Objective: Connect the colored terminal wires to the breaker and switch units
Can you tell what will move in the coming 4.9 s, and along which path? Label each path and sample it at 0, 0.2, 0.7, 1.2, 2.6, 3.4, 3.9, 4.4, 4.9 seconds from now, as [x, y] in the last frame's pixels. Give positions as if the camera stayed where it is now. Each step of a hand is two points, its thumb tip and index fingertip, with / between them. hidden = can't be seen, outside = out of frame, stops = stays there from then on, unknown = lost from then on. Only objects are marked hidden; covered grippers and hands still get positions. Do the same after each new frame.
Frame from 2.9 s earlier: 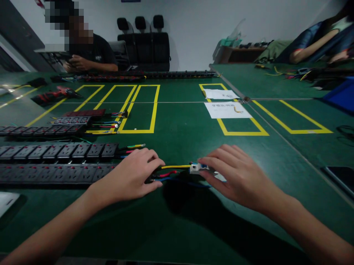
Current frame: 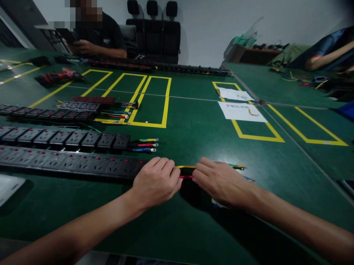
left hand: [180, 177]/[173, 175] [180, 176]/[173, 174] [177, 178]/[172, 175] [174, 179]/[172, 175] [179, 176]/[174, 173] [182, 177]/[184, 172] [187, 176]/[190, 178] stops
right hand: [195, 180]/[199, 185] [196, 182]/[199, 187] [201, 180]/[198, 174] [198, 180]/[200, 184] [203, 180]/[201, 178] [199, 178]/[196, 180] [202, 186]/[195, 181] stops

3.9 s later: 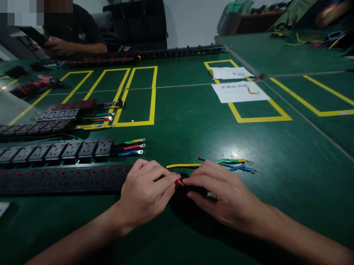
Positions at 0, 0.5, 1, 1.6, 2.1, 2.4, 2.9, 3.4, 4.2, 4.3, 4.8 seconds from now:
left hand: [175, 180]/[180, 180] [175, 179]/[179, 179] [175, 181]/[180, 180] [175, 181]/[180, 179] [175, 180]/[180, 180] [175, 180]/[179, 180] [174, 180]/[180, 178] [171, 182]/[173, 172] [173, 179]/[174, 170] [174, 179]/[174, 171] [175, 178]/[175, 177]
right hand: [192, 191]/[183, 186] [196, 190]/[186, 185] [195, 190]/[186, 187] [194, 191]/[185, 187] [194, 191]/[185, 187] [193, 190]/[185, 187] [188, 182]/[187, 182] [194, 181]/[192, 181] [197, 186]/[195, 188] [197, 186]/[194, 187] [192, 183]/[193, 184]

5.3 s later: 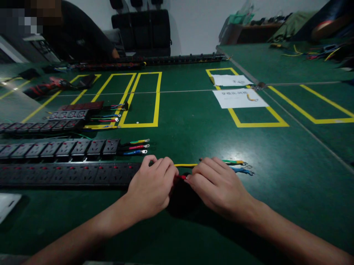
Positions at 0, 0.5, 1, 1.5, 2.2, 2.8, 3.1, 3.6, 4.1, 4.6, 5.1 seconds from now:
red power strip wire: [182, 177] [180, 178] [182, 179] [182, 179] [181, 175] [179, 175] [178, 174] [179, 176] [177, 175] [182, 172] [184, 171]
left hand: [166, 181]/[172, 177] [174, 178]/[173, 178] [176, 179]/[173, 178] [178, 180]/[173, 179] [181, 177]/[175, 177] [179, 175]/[174, 176] [180, 177]/[174, 177] [180, 177]/[174, 177] [179, 176]/[173, 177] [177, 175]/[179, 173] [175, 178]/[182, 171]
right hand: [190, 177]/[193, 185] [191, 182]/[195, 189] [195, 184]/[196, 190] [196, 186]/[193, 187] [199, 183]/[191, 178] [199, 183]/[185, 175] [199, 179]/[184, 171] [195, 179]/[184, 176] [197, 178]/[183, 175] [208, 167]/[196, 166] [223, 185]/[213, 169]

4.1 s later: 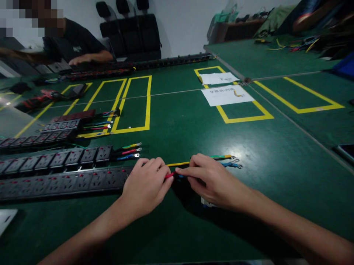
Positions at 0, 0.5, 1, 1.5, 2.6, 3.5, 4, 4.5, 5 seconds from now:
white circuit breaker with blue switch: [207, 202] [207, 202] [207, 202] [222, 203] [230, 165] [199, 167] [196, 168] [194, 171] [193, 170]
red power strip wire: [170, 175] [174, 172] [176, 170] [175, 171] [176, 171] [175, 172] stops
left hand: [172, 176]/[167, 177] [169, 176]/[172, 173] [167, 178]/[174, 171] [171, 175]/[179, 173] [169, 176]/[181, 174] [170, 178]/[179, 174] [170, 179]/[178, 174] stops
right hand: [189, 176]/[175, 174] [197, 165]/[188, 165] [212, 182]/[203, 167] [225, 209]/[211, 182] [224, 144]/[220, 168] [202, 169]/[198, 167] [202, 170]/[199, 165] [200, 172]/[199, 168] [199, 172]/[195, 166]

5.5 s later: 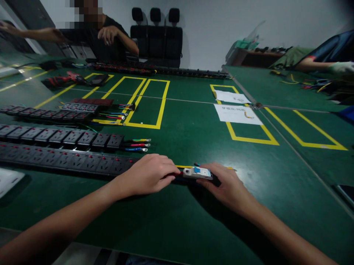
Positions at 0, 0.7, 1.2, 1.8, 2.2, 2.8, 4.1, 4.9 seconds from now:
short blue wire with ring terminal: [197, 165] [197, 165] [197, 165] [209, 168] [218, 170] [246, 149] [227, 163] [225, 166]
left hand: [174, 178]/[180, 176] [175, 159]/[176, 158] [176, 157]/[176, 157] [177, 154]/[172, 153] [175, 155]/[171, 153] stops
right hand: [201, 178]/[197, 172] [201, 179]/[196, 171] [239, 157]/[235, 150] [225, 172]/[224, 174] [235, 172]/[234, 176] [257, 147]/[252, 153] [239, 167]/[238, 169] [238, 171]/[236, 172]

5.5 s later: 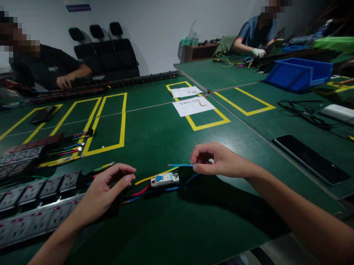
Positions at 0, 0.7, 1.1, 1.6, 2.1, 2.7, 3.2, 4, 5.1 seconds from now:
short blue wire with ring terminal: [191, 166] [192, 166] [193, 167] [193, 168] [195, 158] [194, 158] [201, 157] [195, 172] [190, 172]
left hand: [134, 176]/[134, 173] [133, 176]/[134, 173] [133, 177]/[134, 173] [133, 176]/[134, 172] [134, 177]/[134, 172] [133, 178]/[133, 173] [136, 182]/[138, 176] [154, 193]/[154, 177] [153, 190]/[154, 180]
right hand: [193, 171]/[194, 168] [194, 171]/[195, 168] [194, 172]/[195, 168] [195, 173]/[195, 168] [194, 163]/[189, 160] [192, 162]/[189, 160] [200, 162]/[198, 162] [203, 170]/[198, 174] [197, 170]/[192, 173]

